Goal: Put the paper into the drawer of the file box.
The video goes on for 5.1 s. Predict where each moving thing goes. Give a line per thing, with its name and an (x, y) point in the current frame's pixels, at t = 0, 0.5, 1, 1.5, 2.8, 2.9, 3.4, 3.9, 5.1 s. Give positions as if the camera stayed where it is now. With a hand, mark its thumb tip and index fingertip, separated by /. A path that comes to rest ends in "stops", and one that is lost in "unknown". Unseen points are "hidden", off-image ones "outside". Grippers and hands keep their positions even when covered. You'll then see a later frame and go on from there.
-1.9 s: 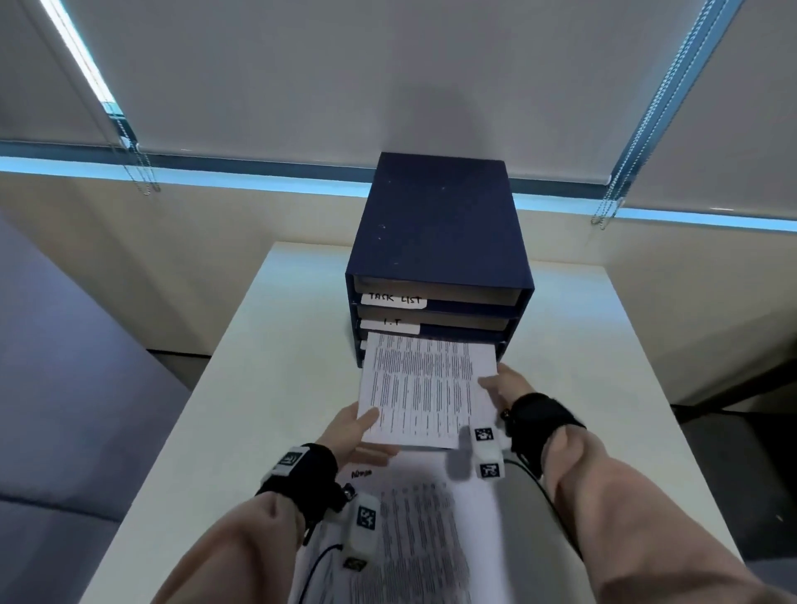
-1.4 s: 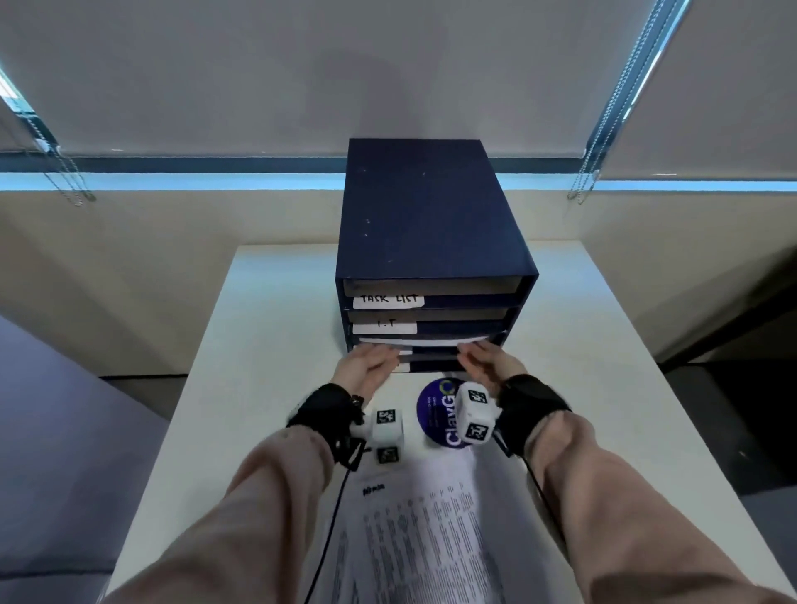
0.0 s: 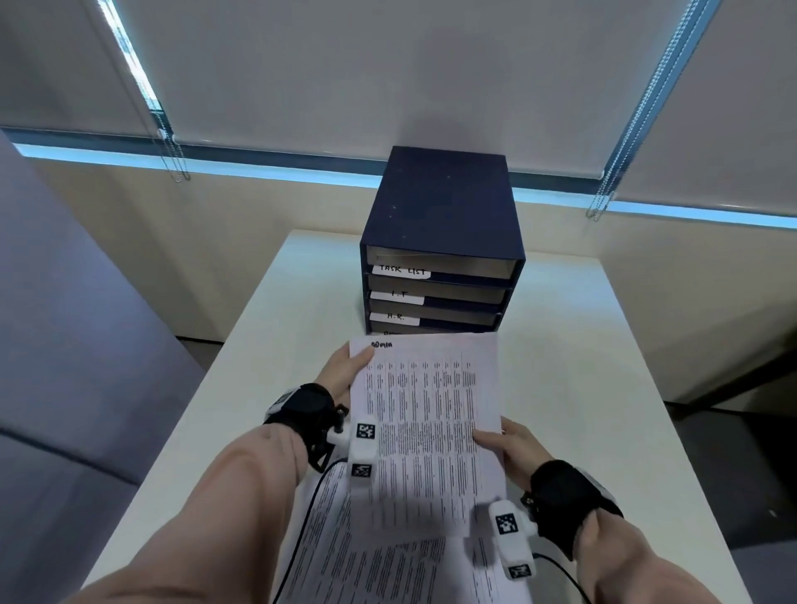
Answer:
printed paper marked Admin: (426, 438) (420, 446) (433, 388) (430, 356) hidden hidden hidden hidden hidden
printed paper marked Task List: (398, 575) (398, 575) (398, 575) (398, 575) (405, 495) (407, 478) (414, 426) (426, 357) hidden
left hand: (376, 348)/(376, 347) (362, 351)/(369, 350) (386, 387)/(382, 396) (389, 348)/(390, 342) (371, 427)/(354, 404) (373, 413)/(352, 397) (361, 397)/(357, 392) (369, 336)/(369, 330) (384, 410)/(383, 402)
right hand: (473, 437)/(466, 423) (471, 446)/(476, 424) (478, 395)/(480, 388) (469, 378)/(472, 372) (461, 439)/(468, 439) (467, 415)/(467, 411) (486, 358)/(481, 349) (484, 334)/(475, 328) (470, 370)/(466, 370)

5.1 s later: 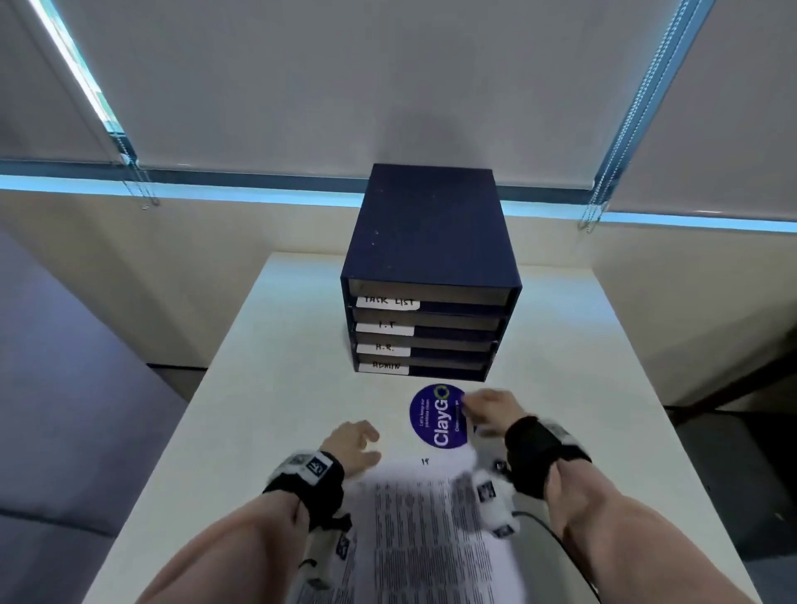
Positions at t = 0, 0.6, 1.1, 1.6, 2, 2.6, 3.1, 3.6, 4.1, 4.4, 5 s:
printed paper marked IT: (426, 529) (420, 554) (439, 466) (427, 455) (412, 388) hidden hidden hidden hidden hidden hidden
printed paper marked HR: hidden hidden (442, 543) (442, 543) (442, 543) (442, 543) (442, 543) (438, 577) (420, 546) (416, 520) (423, 439)
left hand: (376, 455)/(374, 444) (369, 489)/(354, 473) (372, 441)/(371, 438) (361, 445)/(370, 439) (359, 412)/(365, 404) (385, 367)/(393, 367) (391, 515)/(370, 493) (370, 487)/(364, 477) (372, 437)/(372, 440) (387, 413)/(393, 407) (337, 338)/(350, 335)
right hand: (468, 405)/(463, 406) (473, 497)/(487, 489) (499, 394)/(494, 389) (488, 389)/(481, 380) (469, 353)/(460, 344) (456, 337)/(454, 324) (511, 507)/(510, 492) (494, 490)/(500, 478) (495, 456)/(484, 432) (474, 461)/(485, 427) (475, 465)/(469, 439)

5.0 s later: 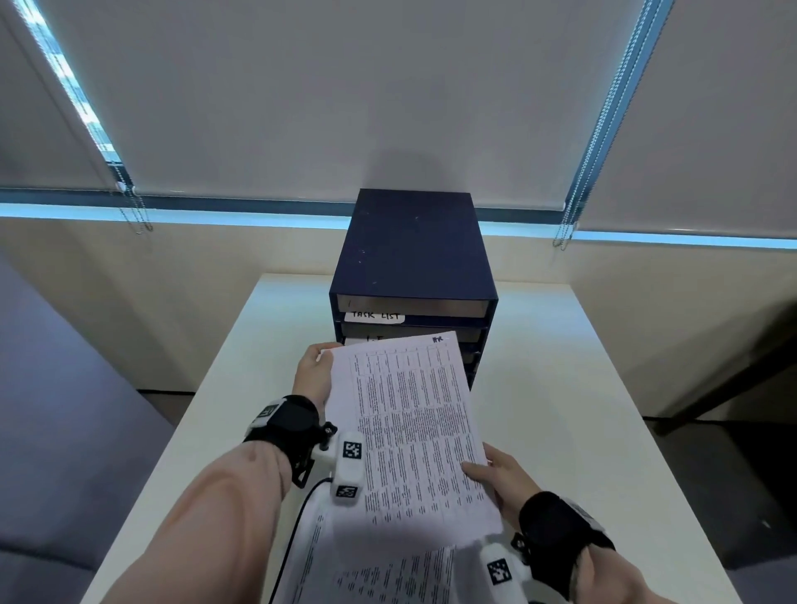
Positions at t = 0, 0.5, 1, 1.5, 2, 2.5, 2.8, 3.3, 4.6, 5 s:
printed paper marked HR: (408, 442) (412, 445) (411, 386) hidden hidden hidden hidden hidden hidden hidden
printed paper marked Admin: (392, 579) (392, 579) (392, 579) (392, 579) (415, 516) (408, 501) (419, 482) (410, 418) hidden hidden
printed paper marked Task List: hidden hidden hidden hidden hidden hidden hidden (395, 560) (395, 560) (384, 510)
left hand: (326, 352)/(339, 349) (342, 389)/(345, 392) (358, 417)/(361, 420) (359, 410)/(348, 401) (384, 441)/(365, 447) (356, 411)/(359, 422) (360, 420)/(365, 418) (355, 436)/(366, 433) (344, 519)/(350, 503) (356, 423)/(356, 420)
right hand: (461, 471)/(455, 447) (468, 477)/(463, 460) (453, 424)/(461, 414) (445, 390)/(441, 380) (479, 473)/(476, 468) (463, 458)/(458, 452) (447, 507)/(466, 481) (444, 421)/(454, 407) (471, 490)/(462, 485) (437, 487)/(437, 473)

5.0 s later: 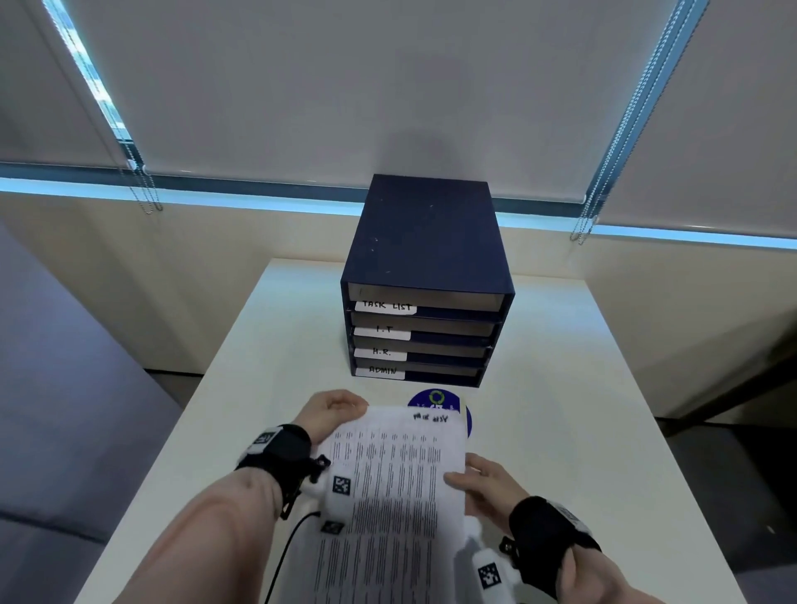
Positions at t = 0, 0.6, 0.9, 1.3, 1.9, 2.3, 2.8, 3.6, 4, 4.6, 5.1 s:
printed paper marked Task List: (389, 501) (402, 475) (427, 419) (432, 365) (439, 395) (435, 393) (434, 341) hidden hidden hidden hidden
printed paper marked I.T.: (408, 513) (408, 513) (408, 513) (408, 513) (408, 513) (408, 513) (408, 513) (408, 513) (407, 490) (408, 477) (422, 399)
left hand: (363, 415)/(365, 411) (352, 382)/(354, 383) (363, 364)/(361, 359) (402, 372)/(405, 369) (406, 410)/(384, 423) (401, 411)/(399, 419) (391, 326)/(389, 321) (370, 491)/(370, 464) (378, 420)/(377, 410) (346, 376)/(360, 382) (350, 506)/(339, 485)
right hand: (445, 482)/(445, 468) (464, 476)/(468, 456) (493, 393)/(483, 389) (488, 346)/(485, 344) (486, 418)/(483, 411) (489, 421)/(483, 409) (494, 375)/(488, 374) (467, 323)/(464, 309) (456, 459)/(471, 442) (469, 474)/(478, 450) (488, 405)/(482, 402)

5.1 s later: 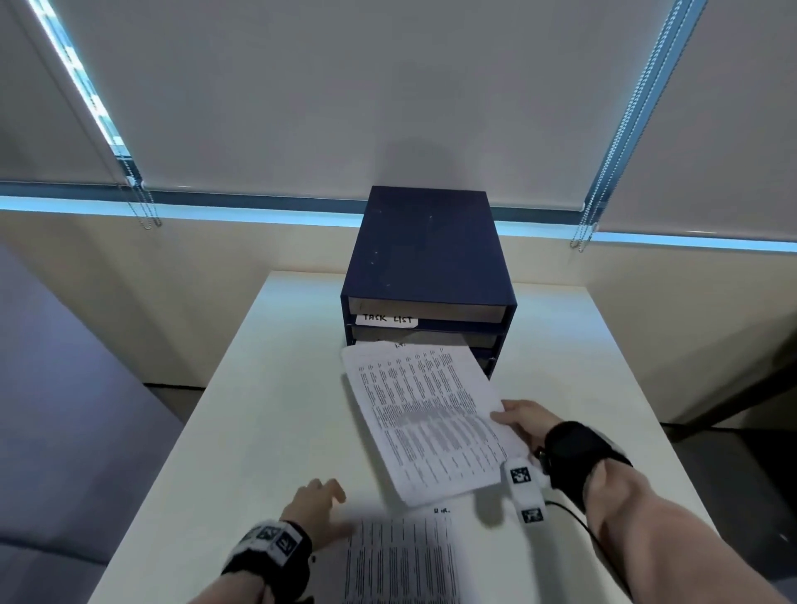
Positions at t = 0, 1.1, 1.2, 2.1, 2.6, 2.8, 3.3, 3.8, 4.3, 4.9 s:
printed paper marked I.T.: (426, 417) (424, 340) hidden hidden hidden hidden hidden hidden hidden hidden
printed paper marked H.R.: (398, 560) (398, 560) (398, 560) (403, 480) (404, 470) (414, 486) (435, 391) (439, 401) (422, 367) hidden
printed paper marked Admin: hidden hidden hidden outside outside outside outside outside (396, 488) (398, 465)
left hand: (353, 525)/(342, 503) (331, 512)/(326, 510) (332, 501)/(326, 503) (334, 384)/(341, 380) (329, 386)/(333, 386) (331, 418)/(346, 442) (349, 545)/(337, 513) (331, 466)/(347, 455) (336, 467)/(342, 463) (342, 430)/(343, 418)
right hand: (492, 418)/(486, 415) (465, 348)/(464, 347) (451, 343)/(449, 333) (467, 433)/(455, 423) (458, 478)/(448, 465) (463, 498)/(459, 496) (477, 390)/(482, 394) (484, 413)/(481, 406) (459, 370)/(470, 380) (454, 372)/(444, 363)

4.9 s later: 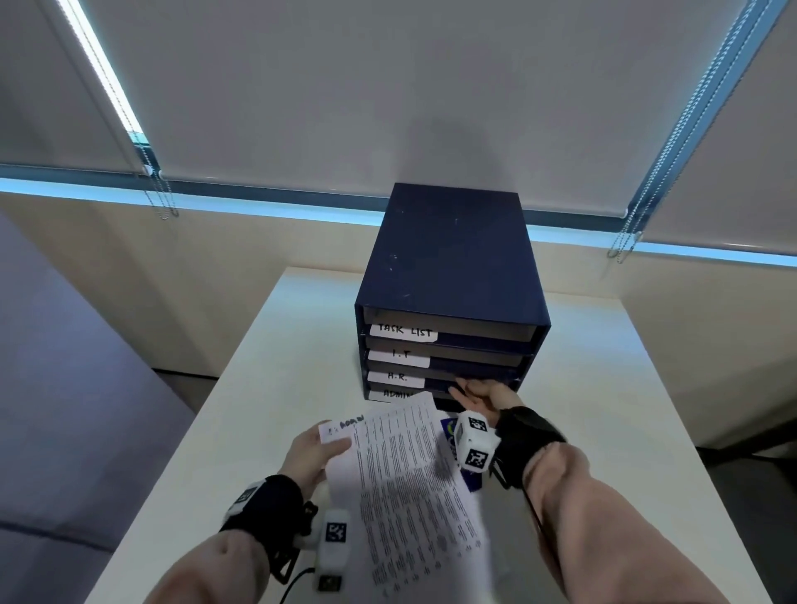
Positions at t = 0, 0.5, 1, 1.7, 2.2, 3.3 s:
printed paper marked Admin: (408, 496) (413, 499) (423, 518) (424, 493) (437, 476) hidden
left hand: (350, 448)/(351, 434) (359, 414)/(367, 386) (363, 422)/(371, 390) (376, 468)/(369, 454) (382, 479)/(380, 476) (394, 402)/(398, 396)
right hand: (474, 390)/(463, 379) (467, 458)/(462, 444) (484, 482)/(475, 464) (468, 462)/(482, 453) (487, 450)/(490, 461) (486, 411)/(481, 409)

